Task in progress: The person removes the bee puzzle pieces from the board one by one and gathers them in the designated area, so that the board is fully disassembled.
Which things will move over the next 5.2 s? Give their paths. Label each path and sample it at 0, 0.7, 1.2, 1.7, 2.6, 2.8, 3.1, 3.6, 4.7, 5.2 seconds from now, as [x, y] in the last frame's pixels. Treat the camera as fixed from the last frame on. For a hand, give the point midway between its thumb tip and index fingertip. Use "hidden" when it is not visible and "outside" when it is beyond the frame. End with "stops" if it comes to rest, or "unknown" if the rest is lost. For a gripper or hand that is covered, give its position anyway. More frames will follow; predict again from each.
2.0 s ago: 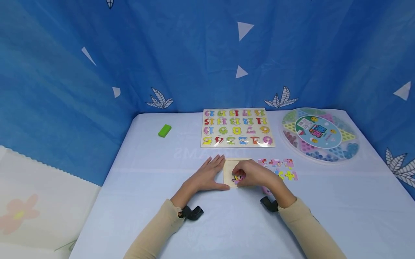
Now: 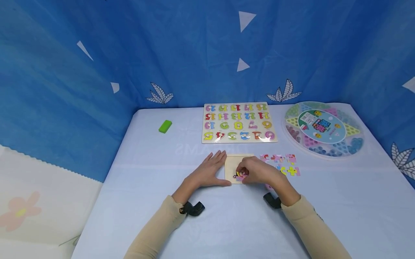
pink bee jigsaw edge piece: [240, 176] [240, 176] [242, 177] [258, 176] [281, 183] stops
right hand: [240, 180] [241, 180] [243, 180] [259, 179] [283, 186] [285, 187] [286, 188] [286, 189] [286, 190] [282, 187]

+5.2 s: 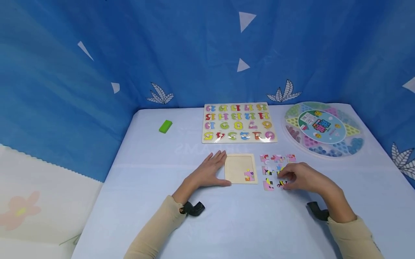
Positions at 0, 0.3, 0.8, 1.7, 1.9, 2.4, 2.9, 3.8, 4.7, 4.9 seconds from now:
pink and orange jigsaw corner piece: [249, 176] [249, 176] [249, 176] [249, 177] [249, 176] [249, 176] [254, 176] [280, 181] [302, 187] [301, 187]
right hand: [282, 187] [271, 182] [251, 178] [249, 179] [249, 178] [249, 179] [253, 179] [281, 184] [304, 191] [303, 191]

